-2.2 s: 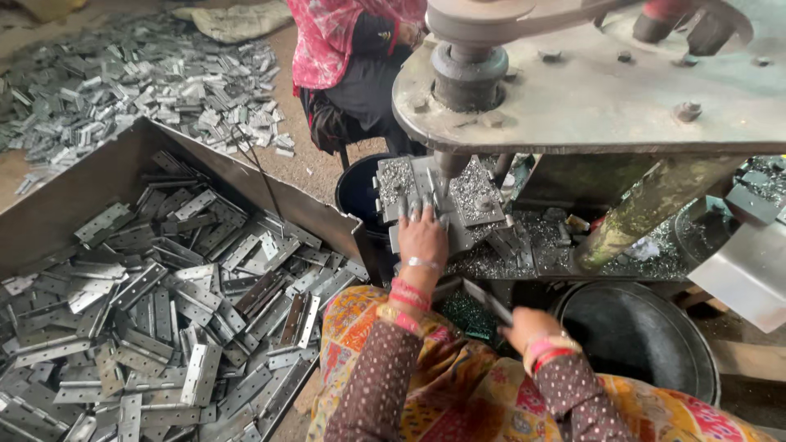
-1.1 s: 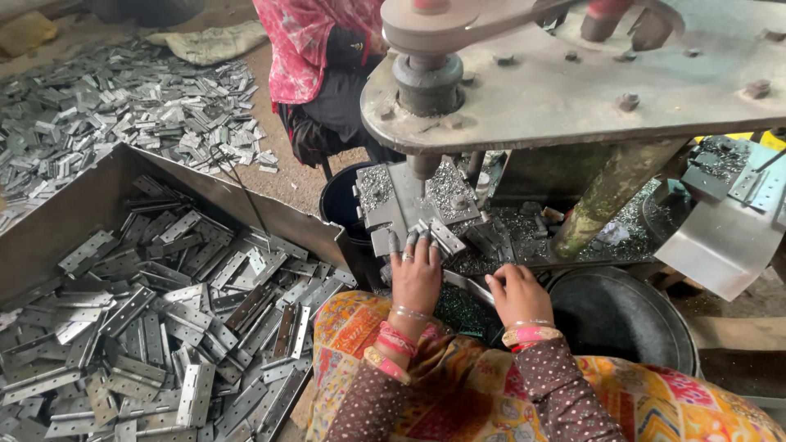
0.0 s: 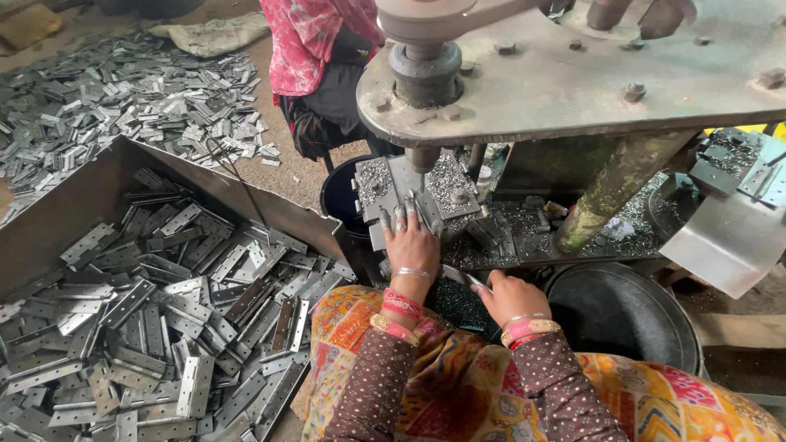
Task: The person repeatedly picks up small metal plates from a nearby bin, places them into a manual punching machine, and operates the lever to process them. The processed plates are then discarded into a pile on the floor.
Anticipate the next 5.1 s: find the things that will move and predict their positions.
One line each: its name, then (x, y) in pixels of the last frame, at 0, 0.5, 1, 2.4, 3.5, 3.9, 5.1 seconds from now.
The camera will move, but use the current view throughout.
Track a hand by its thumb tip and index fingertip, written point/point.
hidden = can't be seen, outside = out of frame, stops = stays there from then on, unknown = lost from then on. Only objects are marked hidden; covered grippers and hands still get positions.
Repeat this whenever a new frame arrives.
metal machine lever: (474, 282) (470, 305) (472, 298) (495, 300) (472, 290) (469, 294) (469, 301)
steel hinge plate: (424, 211) (417, 212) (413, 191) (396, 176) stops
steel hinge plate: hidden hidden hidden hidden (398, 224) (399, 225) (411, 214)
left hand: (434, 232)/(420, 228) (427, 237)/(415, 232) (422, 220)/(416, 219) (354, 263)/(343, 252) (372, 231)/(372, 211) (409, 244)/(385, 221) (424, 237)/(411, 229)
right hand: (476, 288)/(497, 288) (479, 326)/(495, 321) (478, 328)/(490, 317) (492, 317)/(513, 314) (480, 313)/(501, 310) (477, 315)/(498, 311) (482, 323)/(498, 322)

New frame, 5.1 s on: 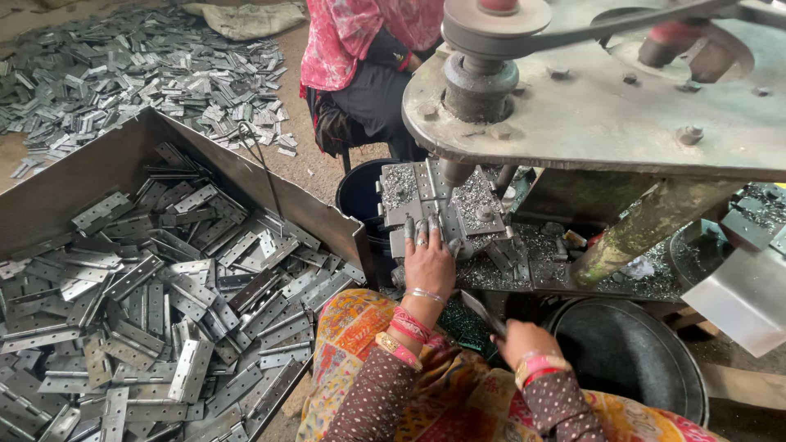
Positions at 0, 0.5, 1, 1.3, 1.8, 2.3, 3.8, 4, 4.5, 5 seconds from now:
metal machine lever: (484, 314) (484, 303) (482, 305) (483, 326) (484, 322) (485, 305) (488, 323) (491, 301) (509, 306) (502, 303)
steel hinge plate: (440, 220) (437, 213) (437, 209) (438, 209) (438, 206) (433, 197) (433, 188) (439, 205) (478, 235) (475, 243)
left hand: (450, 245)/(437, 235) (452, 240)/(444, 239) (449, 237)/(443, 232) (450, 239)/(444, 232) (449, 235)/(445, 229) (449, 211)/(435, 208) (446, 214)/(437, 221) (458, 229)/(445, 234) (469, 265)/(470, 249) (472, 261)/(477, 252)
right hand: (496, 338)/(511, 339) (495, 329)/(514, 324) (493, 331)/(514, 327) (492, 346)/(506, 344) (489, 342)/(503, 343) (492, 328)/(511, 323) (486, 345)/(507, 341) (505, 291)/(524, 295) (522, 279)/(535, 279) (520, 281)/(533, 286)

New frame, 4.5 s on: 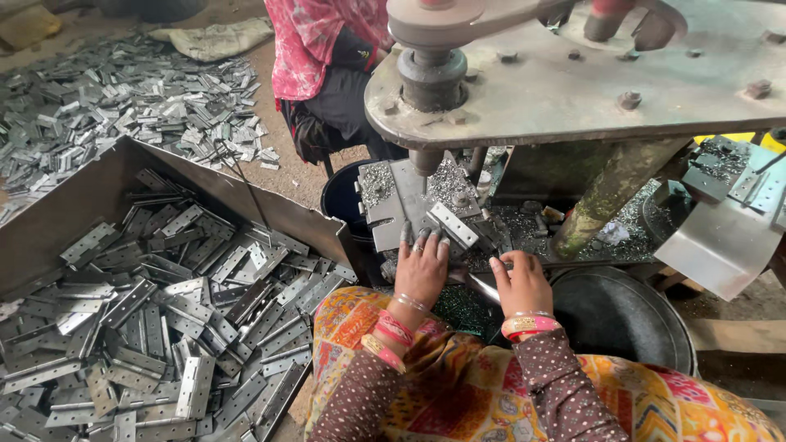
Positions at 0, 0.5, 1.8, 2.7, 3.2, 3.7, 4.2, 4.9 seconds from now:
metal machine lever: (484, 289) (478, 287) (471, 311) (469, 295) (465, 296) (476, 306) (486, 292) (478, 293)
steel hinge plate: (452, 226) (452, 232) (412, 212) (407, 197) (403, 189) (392, 180) stops
left hand: (443, 253)/(442, 239) (445, 250)/(448, 240) (430, 235)/(417, 227) (422, 219)/(420, 220) (421, 214)/(412, 220) (415, 232)/(412, 234) (265, 321)/(247, 306) (283, 313)/(263, 312)
right hand: (493, 261)/(506, 260) (492, 264)/(505, 267) (479, 327)/(493, 319) (477, 317)/(496, 312) (474, 318)/(491, 313) (483, 328)/(498, 326) (490, 313)/(516, 313) (486, 312)/(510, 312)

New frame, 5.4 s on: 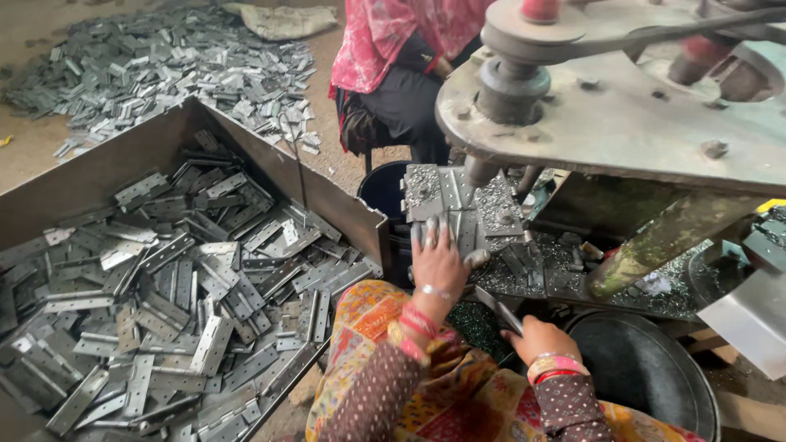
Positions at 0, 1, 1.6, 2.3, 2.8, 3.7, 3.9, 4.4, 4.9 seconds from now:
steel hinge plate: (458, 231) (456, 206) (454, 200) (452, 194) (452, 182) (491, 244) (465, 208) (466, 239) (460, 217)
left hand: (475, 257)/(451, 230) (469, 227)/(457, 216) (467, 231)/(458, 228) (464, 217)/(455, 220) (452, 213)/(453, 216) (471, 250)/(471, 242) (468, 227)/(467, 223) (475, 258)/(456, 239) (468, 249)/(455, 235)
right hand: (504, 330)/(527, 331) (508, 333)/(526, 332) (503, 327)/(521, 328) (499, 344)/(520, 349) (505, 339)/(525, 342) (523, 287)/(534, 292) (518, 294)/(531, 298) (499, 322)/(519, 316) (494, 347)/(511, 345)

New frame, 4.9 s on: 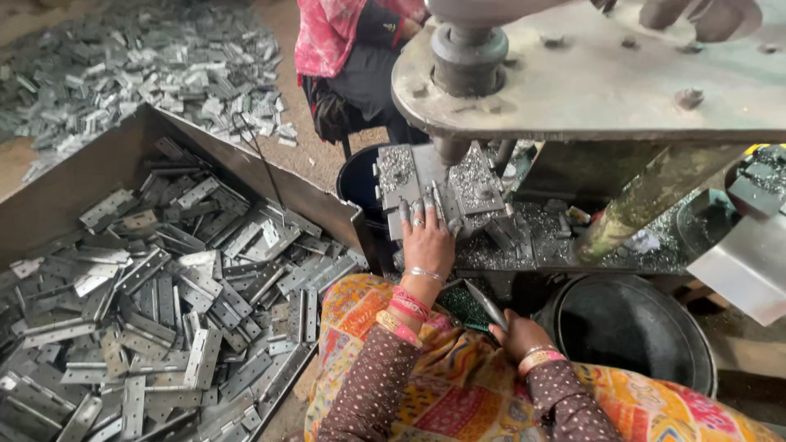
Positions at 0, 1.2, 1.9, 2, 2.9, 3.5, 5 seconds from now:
metal machine lever: (486, 304) (492, 301) (506, 296) (506, 285) (497, 291) (489, 287) (488, 310)
steel hinge plate: (437, 205) (431, 180) (423, 174) (423, 174) (423, 174) (423, 174) hidden
steel hinge plate: hidden hidden hidden hidden (306, 252) (443, 219) (424, 185)
left hand: (451, 235)/(437, 222) (447, 215)/(437, 213) (417, 232)/(411, 217) (350, 258)/(344, 237) (321, 274)/(301, 256) (461, 239)/(439, 223) (440, 211)/(436, 212)
right hand: (490, 329)/(506, 325) (496, 321)/(513, 322) (509, 317)/(532, 319) (513, 309)/(539, 310) (505, 314)/(529, 315) (496, 311)/(515, 305) (493, 331)/(513, 333)

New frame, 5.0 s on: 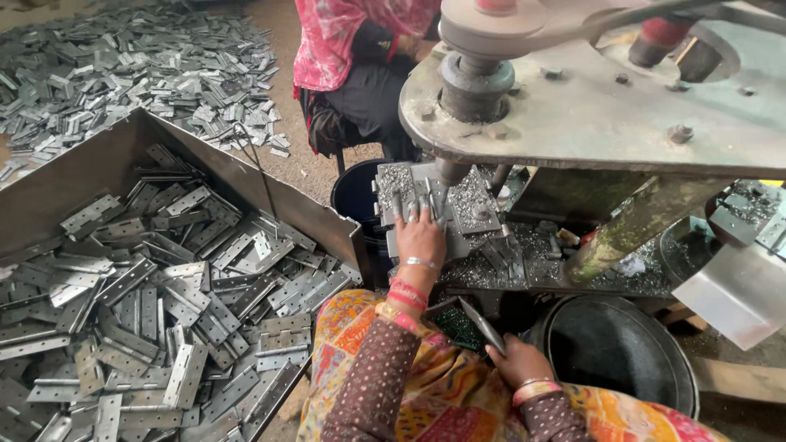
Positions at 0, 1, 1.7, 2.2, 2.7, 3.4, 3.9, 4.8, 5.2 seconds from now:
metal machine lever: (483, 324) (493, 303) (485, 295) (478, 295) (482, 306) (485, 311) (481, 313) (483, 311) (494, 303)
steel hinge plate: (427, 196) (454, 232) (444, 224) (443, 222) (442, 215) (436, 203) (432, 196) (436, 177) (430, 181)
left hand: (442, 223)/(438, 224) (462, 266)/(450, 265) (444, 245)/(439, 226) (455, 243)/(443, 231) (452, 236)/(443, 238) (446, 224)/(439, 226) (445, 225)/(435, 230) (445, 212)/(438, 211) (312, 278)/(305, 265)
right hand: (487, 345)/(506, 347) (509, 287)/(519, 290) (503, 294)/(515, 301) (485, 317)/(507, 323) (487, 329)/(507, 328) (492, 336)/(513, 335) (487, 337)/(509, 336) (491, 332)/(506, 333) (499, 327)/(523, 329)

